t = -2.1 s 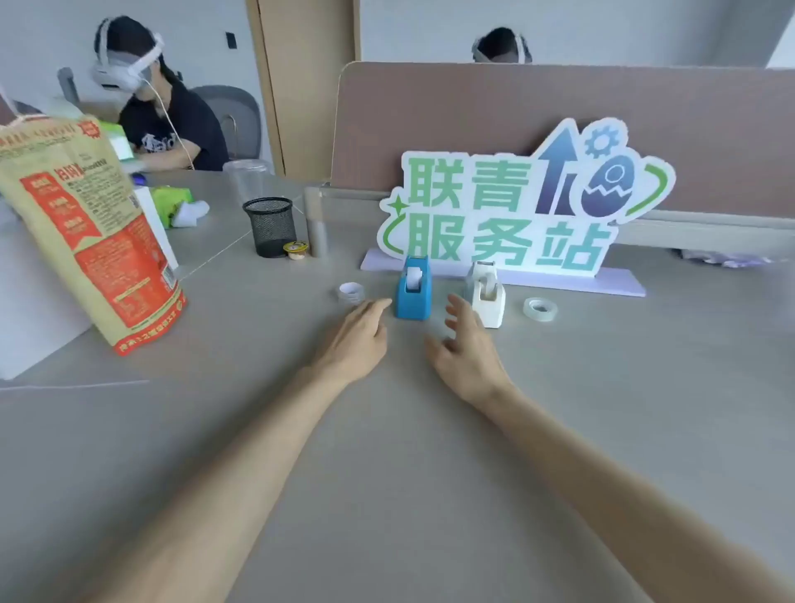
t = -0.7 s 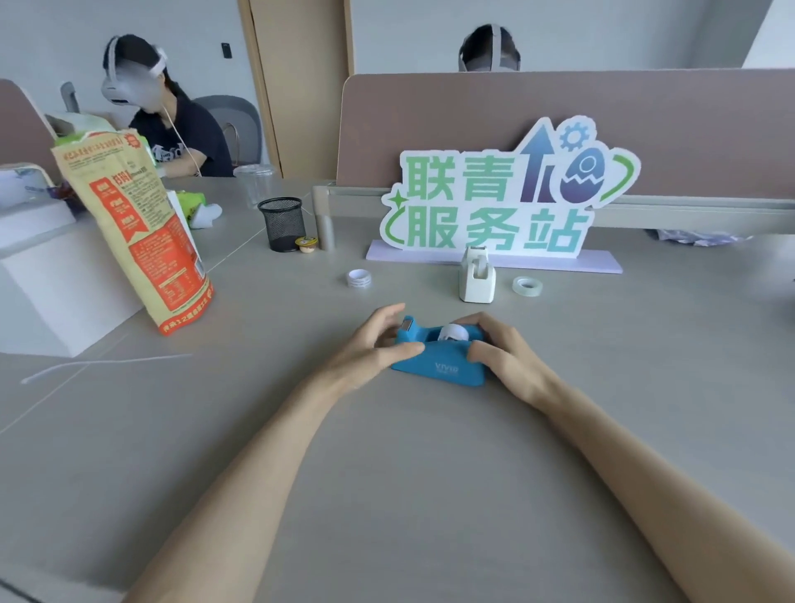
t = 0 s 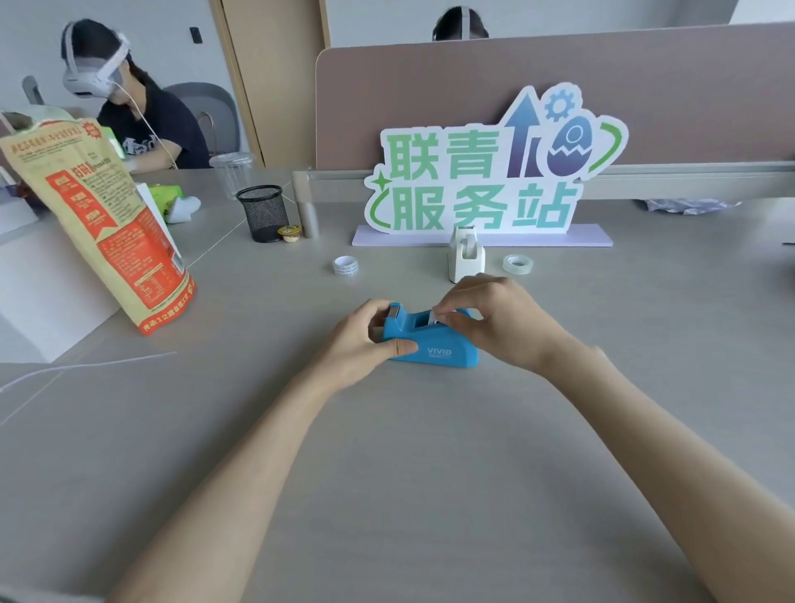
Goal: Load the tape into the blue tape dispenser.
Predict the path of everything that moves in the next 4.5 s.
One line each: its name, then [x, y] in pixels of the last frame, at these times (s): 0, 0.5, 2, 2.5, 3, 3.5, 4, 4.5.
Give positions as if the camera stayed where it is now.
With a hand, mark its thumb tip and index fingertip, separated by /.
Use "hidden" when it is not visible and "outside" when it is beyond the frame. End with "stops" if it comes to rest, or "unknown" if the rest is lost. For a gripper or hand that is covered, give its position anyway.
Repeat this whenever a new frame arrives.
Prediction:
blue tape dispenser: [430, 342] [434, 340] [438, 307] stops
pale lavender tape roll: [436, 318] [442, 317] [440, 355] [440, 362] stops
tape roll with printed text: [345, 265] [345, 265] [345, 265] [345, 265] [355, 264] [410, 324] [400, 328] [401, 330]
left hand: [413, 347]/[404, 312] [415, 346]/[403, 312] [403, 320]/[416, 326] [353, 293]/[367, 290] [356, 265]/[351, 273] [394, 309]/[398, 329] stops
right hand: [446, 314]/[434, 316] [463, 313]/[443, 319] [445, 343]/[449, 351] [434, 293]/[423, 284] [417, 289]/[422, 296] [456, 330]/[449, 326] [423, 345]/[414, 332] [420, 337]/[437, 348]

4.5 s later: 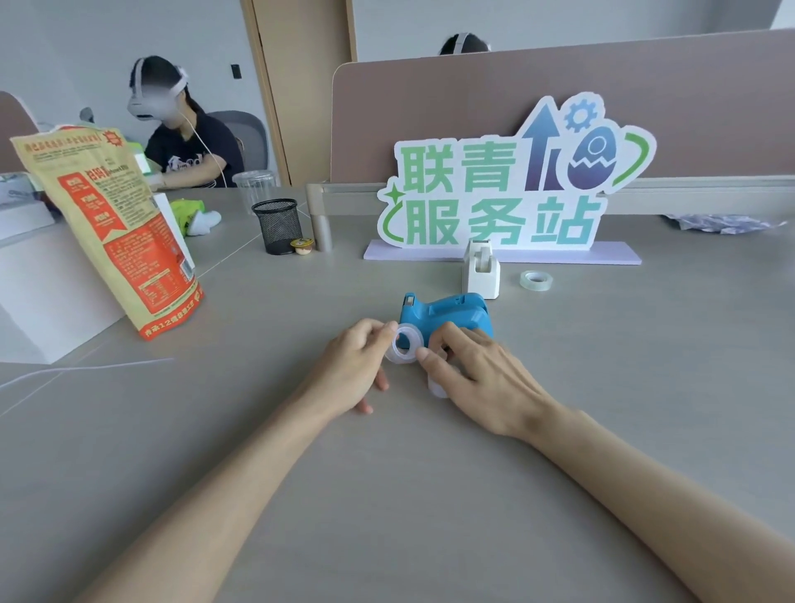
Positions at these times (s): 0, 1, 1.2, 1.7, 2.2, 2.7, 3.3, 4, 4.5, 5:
tape roll with printed text: [404, 343] [420, 331] [419, 324] [427, 322] [431, 321] [431, 320] [433, 326] [437, 327] [445, 336] [433, 330]
small white plastic spindle: [441, 345] [460, 323] [448, 326] [443, 328] [441, 330] [434, 323] [434, 327] [438, 330] [448, 342] [435, 337]
left hand: [394, 323]/[399, 340] [407, 320]/[414, 332] [412, 323]/[420, 329] [420, 334]/[423, 330] [425, 339]/[423, 336] [423, 343]/[418, 335] [424, 341]/[424, 337] [431, 343]/[426, 337] [441, 344]/[430, 313] [427, 335]/[429, 329]
right hand: [423, 350]/[442, 363] [463, 338]/[453, 314] [449, 335]/[435, 313] [440, 342]/[443, 325] [442, 344]/[447, 327] [444, 331]/[447, 321] [441, 329]/[450, 316] [437, 331]/[457, 304] [449, 343]/[457, 309] [440, 339]/[442, 315]

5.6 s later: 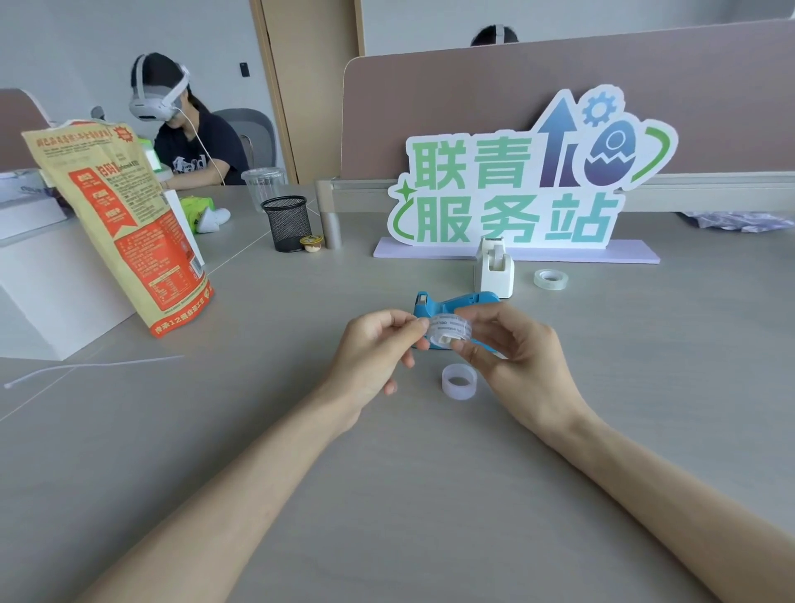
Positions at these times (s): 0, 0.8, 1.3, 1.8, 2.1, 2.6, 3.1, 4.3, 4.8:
tape roll with printed text: [448, 332] [451, 339] [466, 313] [476, 297] [476, 296] [475, 299] [469, 300] [464, 304] [463, 304]
small white plastic spindle: [448, 339] [460, 329] [467, 323] hidden hidden hidden hidden hidden hidden
left hand: [423, 321]/[428, 332] [410, 317]/[412, 333] [436, 284]/[424, 299] [439, 279]/[431, 291] [437, 284]/[427, 297] [438, 289]/[427, 300] [439, 287]/[431, 298] [411, 279]/[413, 286] [398, 282]/[395, 288]
right hand: [454, 341]/[457, 320] [468, 363]/[447, 329] [476, 324]/[468, 293] [479, 297]/[473, 279] [485, 296]/[467, 282] [491, 297]/[474, 286] [498, 298]/[476, 293] [463, 315]/[459, 278] [462, 315]/[456, 280]

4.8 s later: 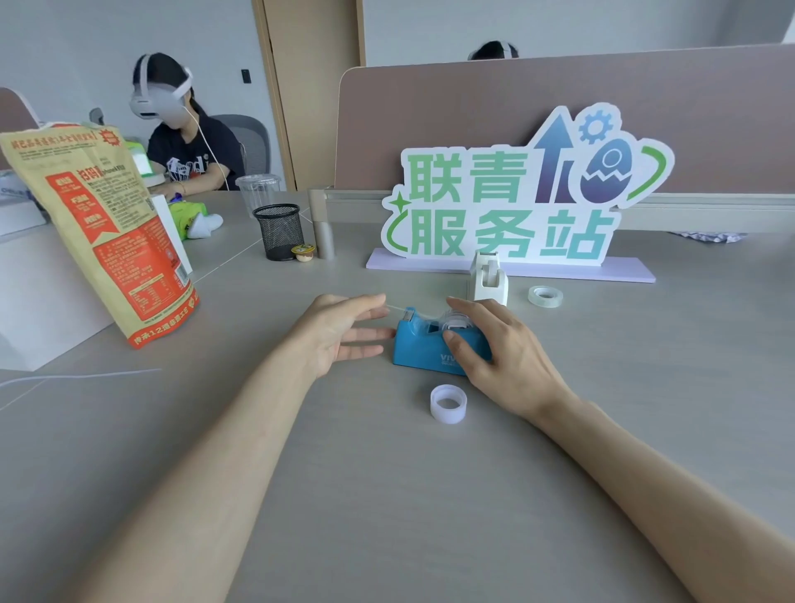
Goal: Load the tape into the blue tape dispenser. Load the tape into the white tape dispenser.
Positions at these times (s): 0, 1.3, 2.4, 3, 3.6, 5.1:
blue tape dispenser: [436, 343] [435, 347] [444, 348] [434, 348] [412, 305] [412, 281]
pale lavender tape roll: [448, 404] [448, 404] [448, 404] [448, 404] [448, 404] [404, 359]
tape roll with printed text: [455, 322] [455, 324] [458, 319] [442, 328] [414, 293] [411, 264]
left hand: [388, 298]/[385, 303] [395, 322]/[387, 333] [388, 330]/[400, 326] [398, 327]/[389, 333] [414, 331]/[401, 309] [410, 363]/[390, 363]
right hand: [453, 333]/[448, 297] [452, 335]/[449, 299] [462, 341]/[464, 293] [472, 361]/[453, 339] [416, 315]/[422, 303] [463, 371]/[454, 358]

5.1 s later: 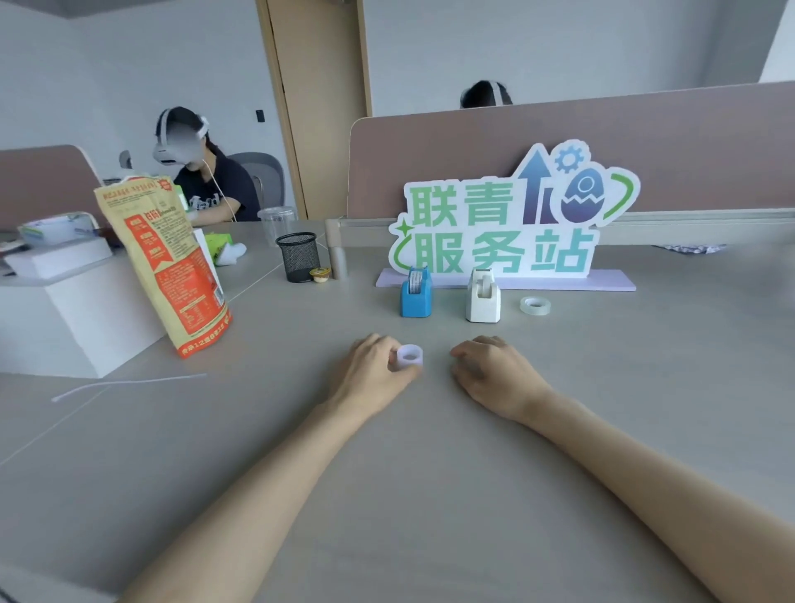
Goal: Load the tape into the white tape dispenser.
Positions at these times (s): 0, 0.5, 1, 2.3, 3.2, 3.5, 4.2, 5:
white tape dispenser: [483, 298] [483, 298] [483, 298] [468, 368] [473, 369] [476, 360] [486, 337] [486, 337]
pale lavender tape roll: [410, 358] [376, 298] stops
thin translucent white tape roll: [486, 286] [486, 286] hidden [481, 347] [487, 346] [500, 329] [493, 365] [504, 384]
left hand: [416, 363]/[399, 364] [379, 300]/[365, 304] [387, 324]/[376, 318] [418, 349]/[431, 352] [447, 373]/[442, 340] [452, 364]/[445, 336] [477, 362]/[468, 355] [474, 389]/[475, 375]
right hand: [461, 369]/[454, 358] [448, 342]/[452, 347] [464, 316]/[487, 277] [504, 379]/[483, 325] [508, 339]/[489, 344] [518, 323]/[507, 320] [500, 376]/[498, 361] [513, 396]/[498, 389]

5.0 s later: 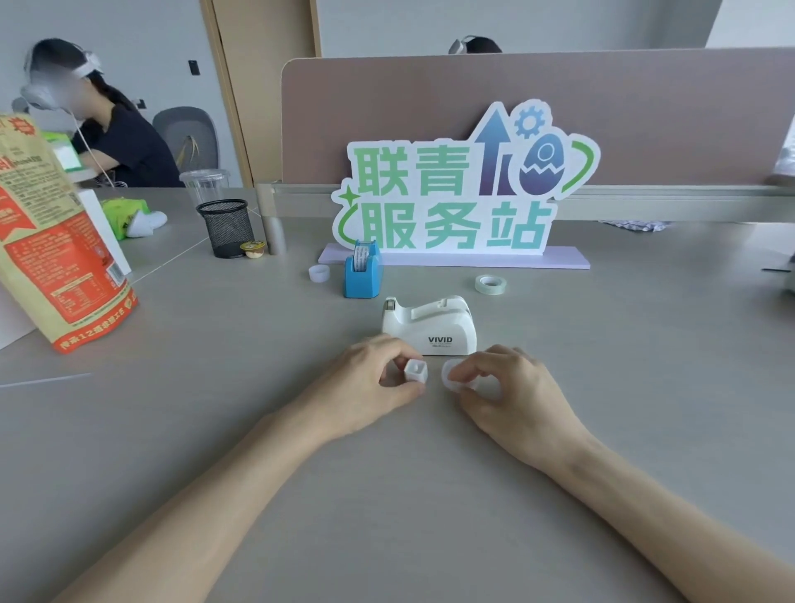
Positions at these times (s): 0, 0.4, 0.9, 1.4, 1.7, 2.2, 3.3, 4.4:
small white plastic spindle: [416, 372] [422, 372] [422, 372] [422, 372] [420, 363] [452, 344] [453, 340] [460, 333]
greenish clear tape roll: [491, 285] [491, 285] [482, 293] [485, 305] [479, 324] [469, 336] stops
left hand: [422, 381]/[423, 366] [410, 304]/[409, 313] [439, 275]/[430, 294] [432, 340]/[423, 335] [434, 364]/[414, 361] [455, 354]/[448, 345] [456, 349]/[439, 346] [459, 348]/[445, 339]
right hand: [465, 389]/[449, 381] [494, 338]/[481, 328] [488, 298]/[485, 285] [491, 308]/[490, 310] [487, 332]/[490, 326] [480, 345]/[475, 327] [480, 347]/[472, 337] [479, 343]/[469, 318]

